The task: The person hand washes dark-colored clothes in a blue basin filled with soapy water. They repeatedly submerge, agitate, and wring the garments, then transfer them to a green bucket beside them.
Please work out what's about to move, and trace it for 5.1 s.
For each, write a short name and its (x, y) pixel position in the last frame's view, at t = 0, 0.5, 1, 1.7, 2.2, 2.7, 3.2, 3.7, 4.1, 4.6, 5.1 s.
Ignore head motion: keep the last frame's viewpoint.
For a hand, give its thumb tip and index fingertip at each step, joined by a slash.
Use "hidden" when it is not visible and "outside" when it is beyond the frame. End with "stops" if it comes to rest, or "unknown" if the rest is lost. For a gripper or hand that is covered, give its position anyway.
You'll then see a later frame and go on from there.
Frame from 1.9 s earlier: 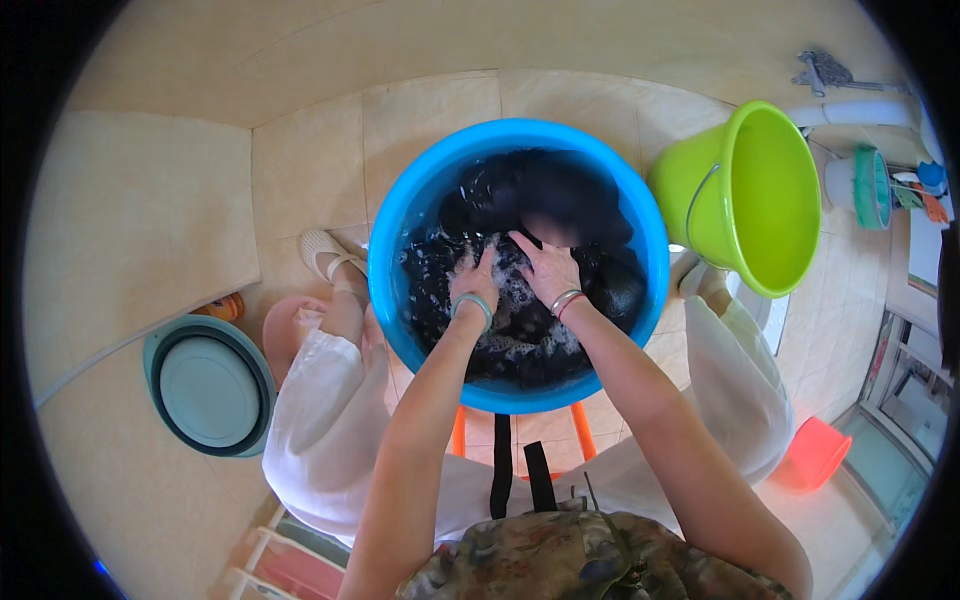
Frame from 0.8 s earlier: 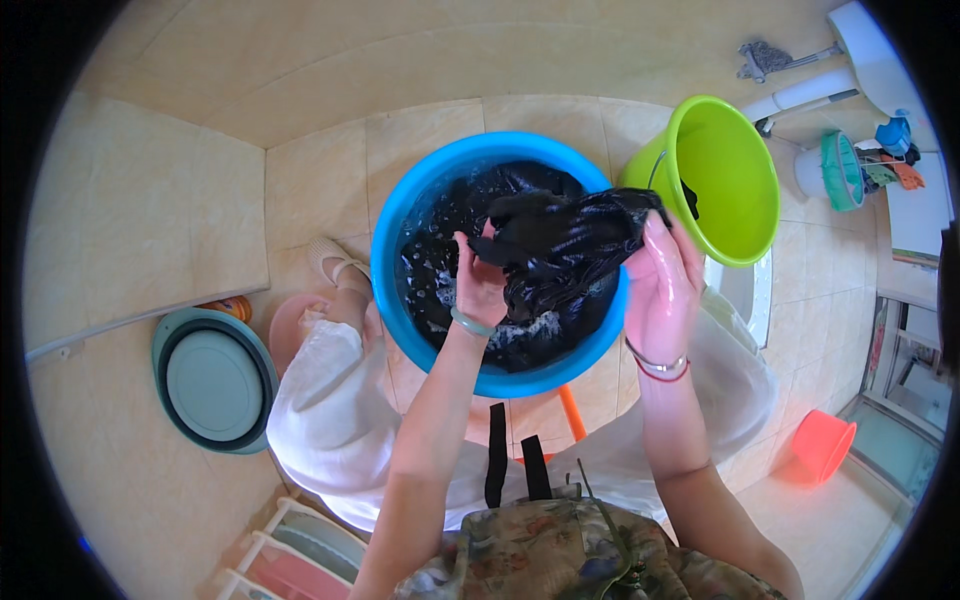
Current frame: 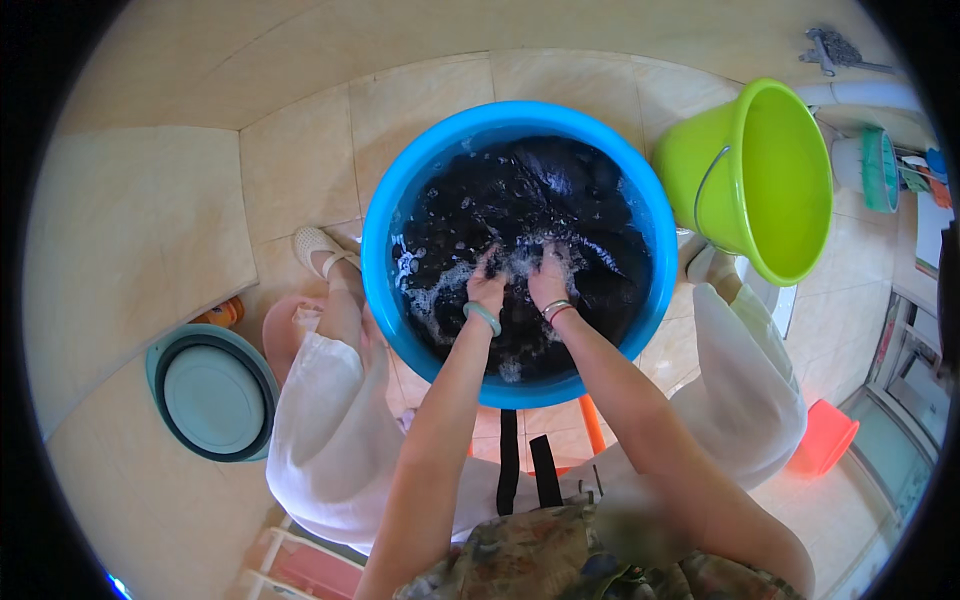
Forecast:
black garment with teal trim: (519, 262) (509, 273) (530, 285) (507, 291) (503, 275) (500, 277) (514, 292) (506, 291) (509, 260) (504, 272) (519, 288)
left hand: (510, 269)/(499, 244) (476, 243)/(512, 245) (475, 259)/(511, 243) (482, 273)/(487, 268) (487, 263)/(473, 247) (473, 245)/(494, 235) (483, 283)/(508, 258) (481, 281)/(484, 270) (495, 272)/(482, 248) (472, 237)/(506, 237) (484, 271)/(504, 245)
right hand: (524, 260)/(540, 237) (521, 292)/(522, 244) (470, 362)/(474, 333) (516, 247)/(523, 245) (514, 267)/(524, 241) (472, 337)/(488, 329) (468, 340)/(487, 328) (519, 245)/(530, 241) (520, 273)/(528, 241) (495, 290)/(508, 272) (455, 362)/(475, 351)

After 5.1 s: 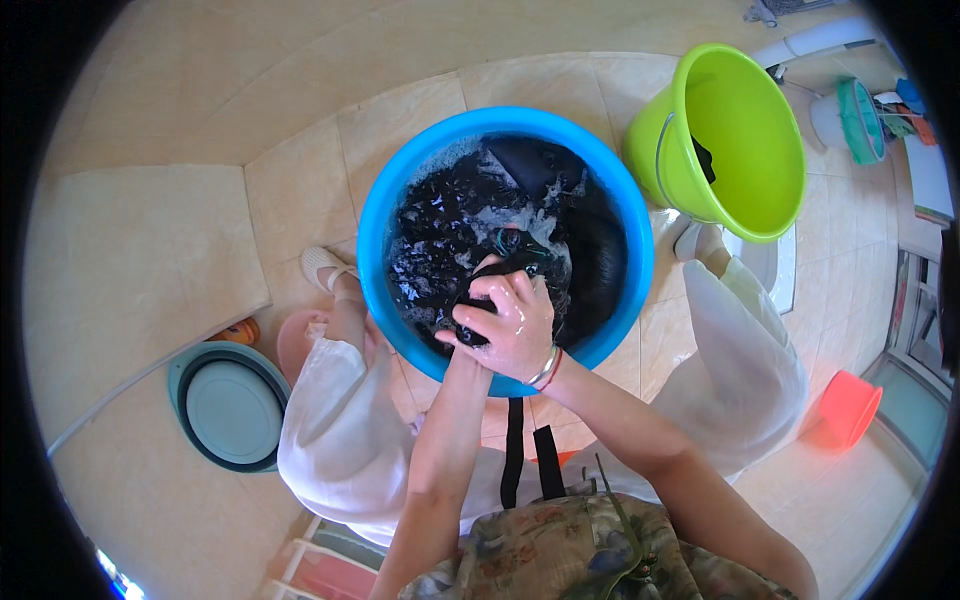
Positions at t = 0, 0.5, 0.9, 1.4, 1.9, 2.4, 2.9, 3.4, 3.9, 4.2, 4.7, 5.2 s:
black garment with teal trim: (510, 267) (506, 294) (505, 246) (503, 257) (492, 282) (491, 298) (526, 279) (528, 304) (542, 295) (537, 305) (535, 300) (550, 340)
left hand: (480, 256)/(498, 233) (484, 266)/(488, 254) (471, 273)/(455, 262) (488, 258)/(475, 241) (466, 249)/(503, 249) (475, 268)/(504, 262) (443, 263)/(470, 249) (505, 276)/(521, 238) (493, 295)/(495, 264) (521, 316)/(541, 284) (486, 294)/(479, 260) (487, 338)/(492, 270)
right hand: (451, 333)/(468, 321) (498, 257)/(505, 258) (546, 254)/(552, 248) (520, 251)/(529, 226) (466, 364)/(482, 350) (469, 298)/(488, 303) (580, 241)/(574, 242) (544, 290)/(542, 258) (600, 289)/(597, 236) (567, 295)/(564, 258) (610, 299)/(619, 270) (658, 319)/(671, 254)

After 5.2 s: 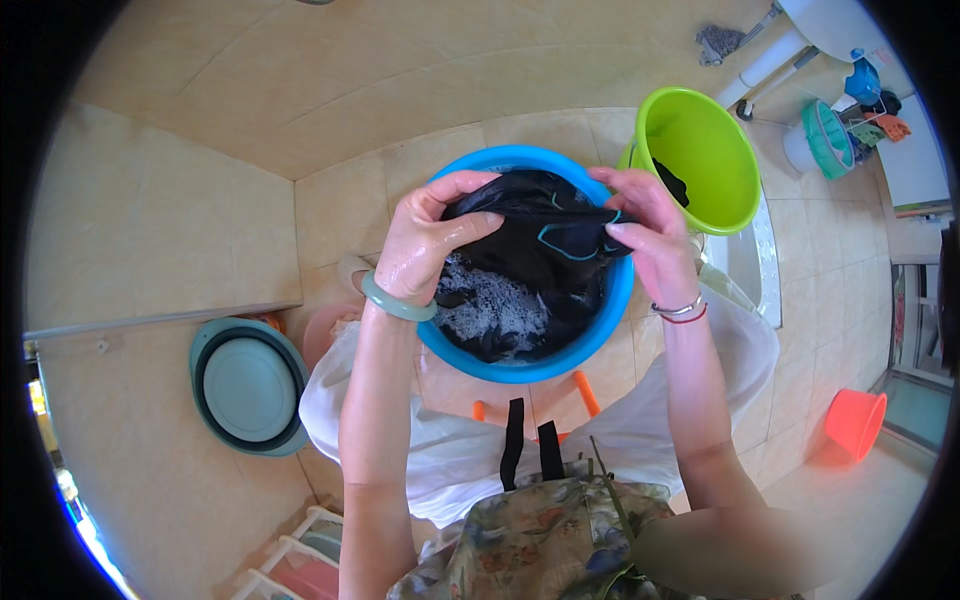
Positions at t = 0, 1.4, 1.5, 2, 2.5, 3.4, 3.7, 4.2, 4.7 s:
black garment with teal trim: (537, 237) (539, 256) (543, 251) (536, 248) (545, 262) (509, 258) (517, 257) (520, 266) (530, 313)
left hand: (499, 224)/(504, 185) (508, 207)/(510, 220) (511, 199)/(517, 210) (506, 197)/(516, 203) (531, 257)/(520, 232) (438, 229)/(450, 223) (518, 283)/(516, 265) (517, 296)/(515, 271) (526, 307)/(517, 305)
right hand: (608, 231)/(610, 191) (571, 243)/(581, 235) (579, 259)/(600, 230) (556, 262)/(569, 253) (539, 251)/(557, 237) (586, 224)/(572, 210) (538, 281)/(532, 255) (530, 294)/(524, 268) (534, 298)/(534, 290)

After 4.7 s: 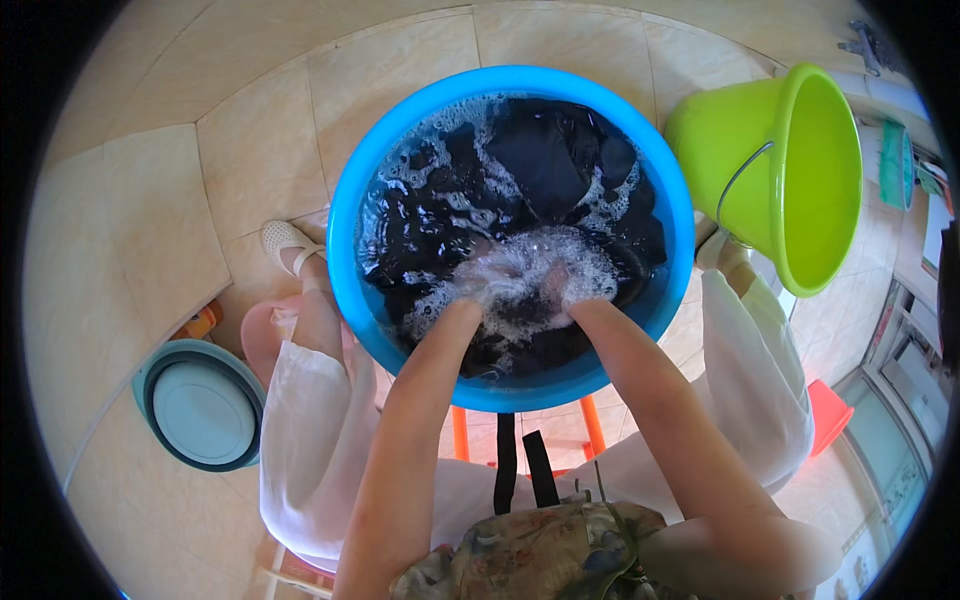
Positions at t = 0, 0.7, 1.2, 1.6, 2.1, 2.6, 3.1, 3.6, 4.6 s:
black garment with teal trim: (522, 282) (535, 288) (554, 365) (515, 239) (535, 263) (535, 279) (556, 354) (588, 315) (577, 350)
left hand: (517, 272)/(503, 262) (497, 264)/(505, 249) (471, 332)/(498, 298) (511, 271)/(515, 240) (534, 251)/(519, 221) (527, 263)/(523, 236) (484, 276)/(550, 269) (515, 301)/(547, 284) (510, 344)/(553, 312)
right hand: (530, 270)/(529, 254) (571, 287)/(562, 273) (622, 360)/(638, 295) (531, 284)/(515, 235) (548, 247)/(551, 234) (526, 288)/(537, 240) (567, 417)/(569, 417) (664, 293)/(673, 251) (655, 322)/(641, 272)

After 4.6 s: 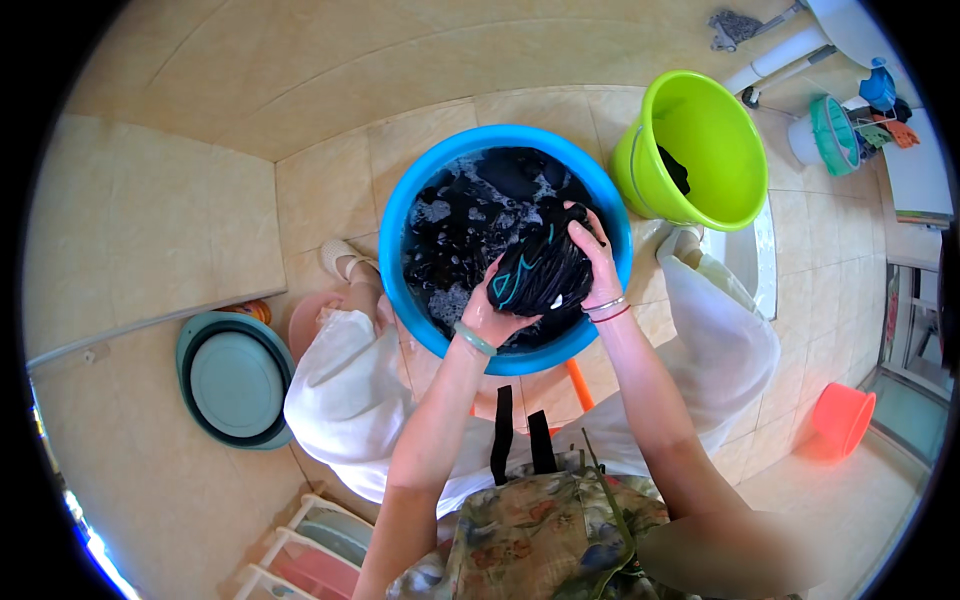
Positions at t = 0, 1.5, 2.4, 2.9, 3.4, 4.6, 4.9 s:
black garment with teal trim: (543, 267) (562, 271) (550, 290) (542, 297) (540, 301) (540, 246) (547, 243)
left hand: (500, 266)/(530, 258) (575, 269)/(557, 270) (574, 342)/(575, 341) (570, 361)/(573, 351) (567, 360)/(569, 353) (489, 217)/(524, 223) (486, 198)/(508, 205)
right hand: (579, 224)/(570, 206) (564, 242)/(538, 231) (520, 254)/(497, 257) (500, 258)/(511, 290) (489, 269)/(504, 294) (571, 228)/(567, 208) (603, 217)/(576, 212)

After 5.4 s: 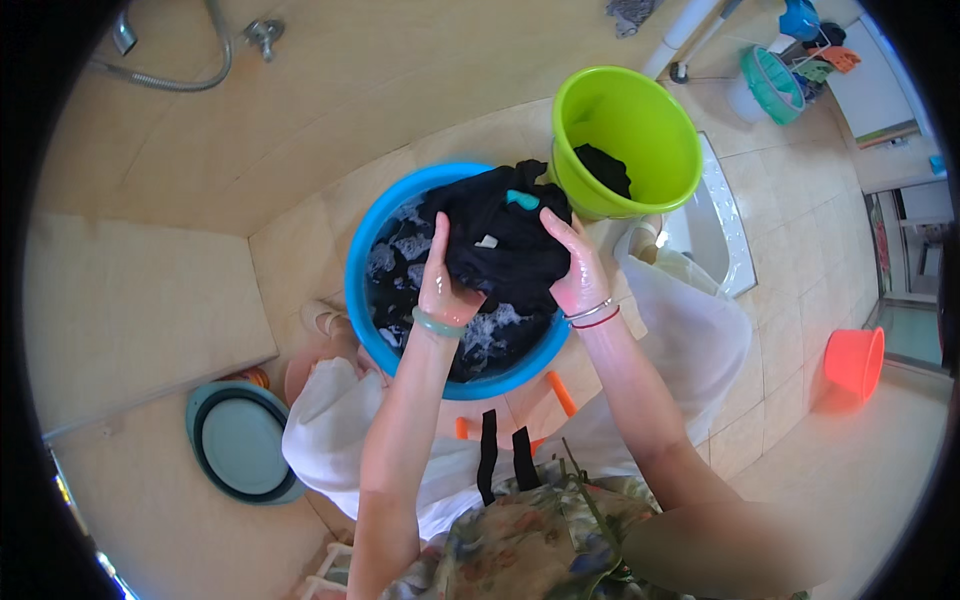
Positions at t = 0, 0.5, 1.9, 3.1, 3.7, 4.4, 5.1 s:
black garment with teal trim: (506, 237) (613, 163) (603, 150) stops
large plain black garment: hidden hidden (469, 311) (461, 298) (454, 303) (480, 299) (475, 289)
left hand: (445, 213)/(490, 199) (597, 120)/(603, 128) (442, 310)/(438, 303) (421, 306)/(417, 274) (436, 318)/(426, 294) (474, 337)/(471, 308) (467, 272)/(459, 270)
right hand: (559, 209)/(541, 192) (651, 167)/(631, 151) (490, 321)/(487, 297) (491, 301)/(490, 278) (440, 291)/(431, 263) (512, 268)/(503, 231) (489, 308)/(496, 301)

